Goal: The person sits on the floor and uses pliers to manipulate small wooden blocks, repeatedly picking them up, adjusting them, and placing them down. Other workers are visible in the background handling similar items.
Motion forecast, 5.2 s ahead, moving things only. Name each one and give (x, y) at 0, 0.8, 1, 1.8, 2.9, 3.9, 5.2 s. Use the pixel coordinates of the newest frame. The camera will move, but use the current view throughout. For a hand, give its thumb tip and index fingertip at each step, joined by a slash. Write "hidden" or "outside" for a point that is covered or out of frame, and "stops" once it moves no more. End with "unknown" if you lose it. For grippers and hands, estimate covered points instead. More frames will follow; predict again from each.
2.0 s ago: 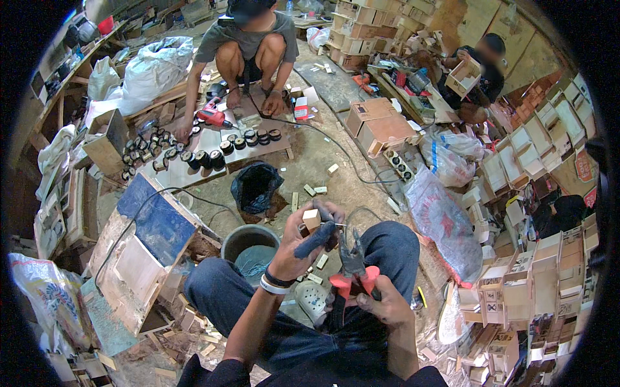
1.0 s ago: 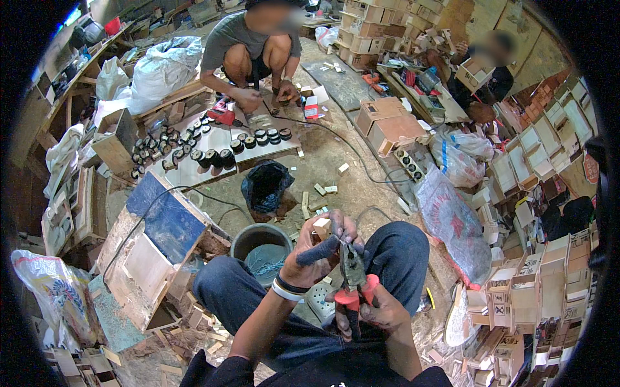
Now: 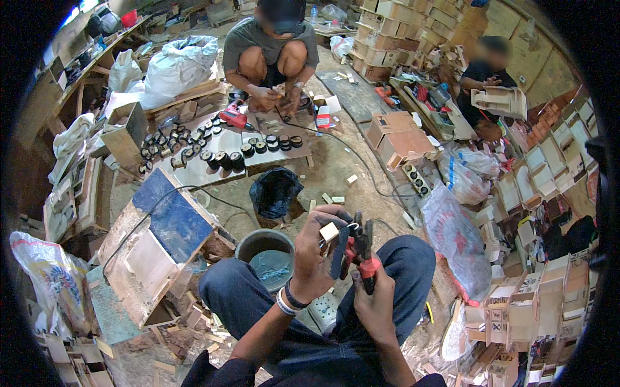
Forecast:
red-handled pliers: (363, 255) (361, 260) (368, 255) (363, 259) (454, 257) (328, 144) (233, 197)
small wooden block with nail: (328, 232) (337, 234) (343, 239) (338, 238) hidden hidden hidden
small wooden block with nail: hidden hidden hidden hidden hidden (261, 187) (178, 206)
left hand: (352, 238)/(339, 224) (361, 242)/(346, 226) (362, 242)/(351, 226) (355, 233)/(342, 223) (336, 263)/(330, 257) (253, 198)/(272, 174) (185, 210)/(184, 193)
right hand: (351, 276)/(358, 254) (345, 269)/(347, 260) (350, 267)/(352, 259) (349, 270)/(352, 261) (449, 270)/(443, 244) (307, 169)/(309, 146) (236, 220)/(228, 208)

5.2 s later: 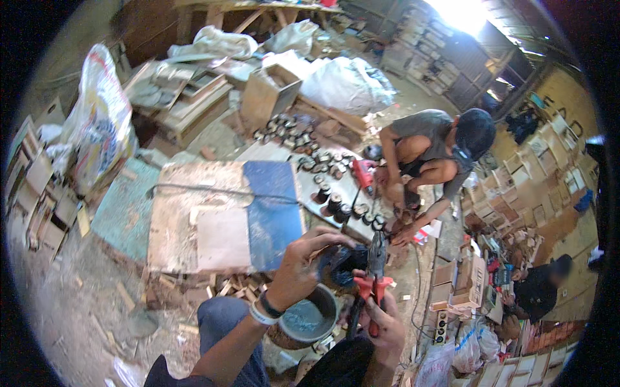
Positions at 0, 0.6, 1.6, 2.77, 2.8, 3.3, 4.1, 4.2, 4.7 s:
red-handled pliers: (375, 279) (349, 315) (344, 286) (361, 279) (362, 280) (365, 295) (380, 310) (378, 313) (385, 315)
small wooden block with nail: (327, 246) (322, 255) (307, 261) (318, 255) (319, 257) (325, 280) (339, 305) (339, 307) (354, 305)
left hand: (331, 254)/(346, 243) (333, 279)/(354, 264) (315, 259)/(322, 241) (323, 265)/(324, 246) (324, 268)/(326, 249) (334, 298)/(339, 274) (345, 321)/(352, 301) (344, 323)/(353, 303) (355, 316)/(364, 300)
right hand: (368, 300)/(358, 279) (350, 347)/(335, 308) (346, 306)/(351, 275) (355, 303)/(363, 272) (359, 304)/(366, 273) (354, 308)/(367, 274) (383, 319)/(394, 303) (381, 323)/(392, 308) (381, 329)/(386, 301)

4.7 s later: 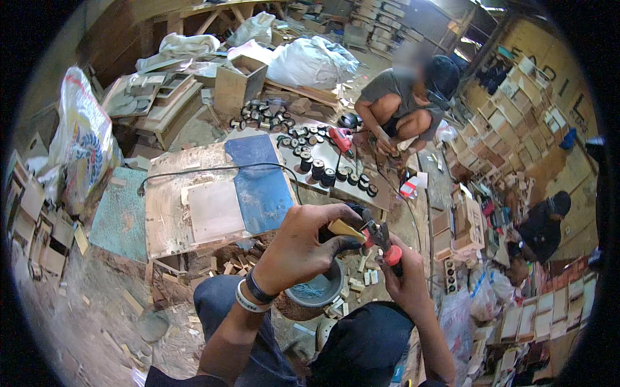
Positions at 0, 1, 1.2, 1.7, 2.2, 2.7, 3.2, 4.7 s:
red-handled pliers: (385, 246) (381, 279) (376, 296) (374, 300) (370, 302) (368, 298) (400, 296) (384, 318)
small wooden block with nail: (347, 230) (376, 274) (379, 280) (380, 278) (379, 276) (378, 275) (363, 277) hidden
left hand: (351, 242)/(356, 223) (361, 278)/(384, 269) (366, 284)/(385, 276) (377, 286)/(385, 274) (367, 274)/(386, 272) (372, 279)/(386, 271) (356, 279)/(363, 278) (397, 285)/(397, 278)
right hand: (384, 263)/(381, 229) (366, 289)/(367, 276) (363, 302)/(373, 280) (365, 303)/(374, 282) (356, 311)/(367, 286) (356, 308)/(366, 290) (392, 298)/(389, 292) (376, 325)/(375, 318)

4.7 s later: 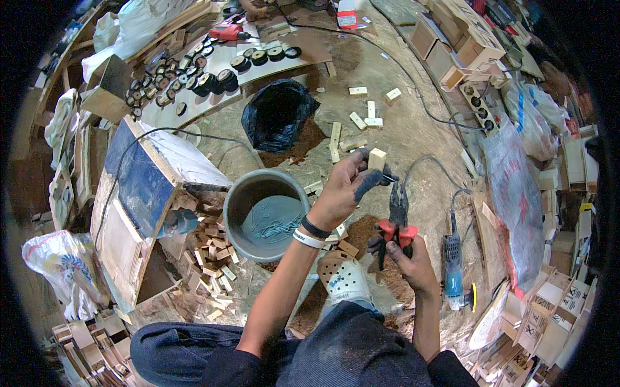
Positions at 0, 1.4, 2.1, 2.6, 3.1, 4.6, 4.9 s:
red-handled pliers: (398, 223) (404, 219) (411, 200) (424, 188) (423, 186) (405, 208) (422, 201)
small wooden block with nail: (377, 162) (386, 158) (366, 150) (387, 170) (388, 174) (371, 141) (360, 144)
left hand: (384, 173)/(383, 158) (387, 162)/(387, 152) (368, 145)/(376, 147) (377, 161)/(391, 166) (380, 161)/(392, 172) (376, 147)/(385, 138) (359, 134)/(369, 154)
right hand: (388, 243)/(386, 228) (392, 237)/(379, 229) (397, 219)/(397, 197) (427, 196)/(432, 158) (426, 191)/(432, 155) (400, 231)/(390, 218) (408, 226)/(405, 209)

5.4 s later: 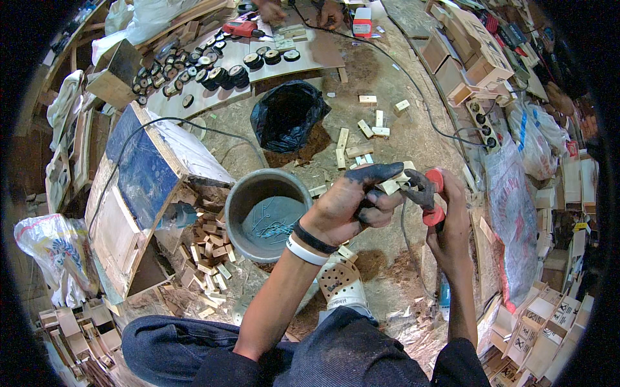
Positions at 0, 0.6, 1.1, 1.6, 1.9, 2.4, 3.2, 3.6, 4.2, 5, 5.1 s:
red-handled pliers: (428, 195) (426, 196) (424, 192) (433, 202) (433, 224) (432, 219) (419, 224) (399, 223) (390, 233) (386, 240) (387, 232)
small wooden block with nail: (396, 179) (392, 179) (392, 178) (375, 179) (372, 163) (378, 144) hidden hidden hidden hidden hidden
left hand: (386, 165)/(403, 176) (379, 165)/(391, 181) (382, 166)/(406, 173) (381, 185)/(372, 195) (379, 168)/(378, 179) (370, 154)/(369, 156) (348, 166)/(358, 168) (364, 161)/(368, 161) (372, 181)/(370, 172) (365, 190)/(374, 171) (374, 182)/(376, 163)
right hand: (426, 207)/(437, 173) (431, 204)/(435, 179) (420, 194)/(427, 180) (420, 208)/(418, 203) (422, 230)/(419, 227) (418, 227)/(417, 218) (404, 232)/(402, 226) (387, 237)/(387, 226) (386, 261)/(368, 245) (384, 267)/(368, 256) (379, 255)/(369, 246)

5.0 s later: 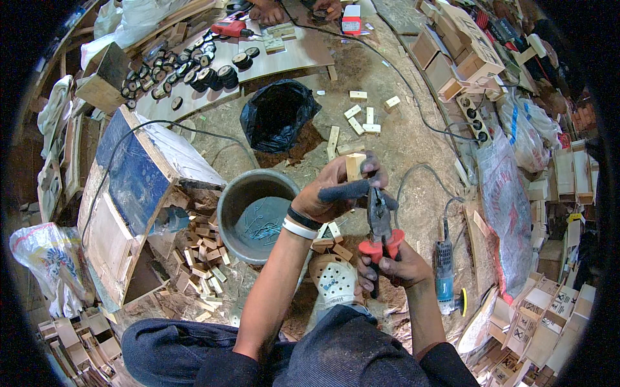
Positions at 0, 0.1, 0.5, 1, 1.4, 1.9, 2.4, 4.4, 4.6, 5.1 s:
red-handled pliers: (381, 237) (382, 229) (388, 185) (394, 188) (391, 181) (395, 181) (416, 210) (372, 220) (372, 218) (369, 233)
small wooden block with nail: (356, 167) (352, 162) (355, 139) (365, 144) (367, 146) (375, 146) (362, 167) hidden hidden hidden
small wooden block with nail: hidden hidden hidden hidden hidden hidden hidden (330, 164) (332, 162) (344, 170)
left hand: (359, 188)/(367, 169) (368, 180)/(368, 160) (359, 155)/(365, 133) (366, 164)/(369, 130) (369, 167)/(370, 134) (370, 169)/(371, 123) (351, 182)/(351, 165) (348, 168)/(344, 160) (350, 168)/(347, 160) (360, 186)/(357, 171)
right hand: (380, 265)/(364, 254) (374, 253)/(364, 244) (387, 199)/(387, 185) (388, 203)/(390, 178) (388, 194)/(393, 179) (380, 186)/(383, 176) (403, 215)/(399, 212) (365, 239)/(361, 225) (362, 237)/(358, 221) (366, 260)/(346, 244)

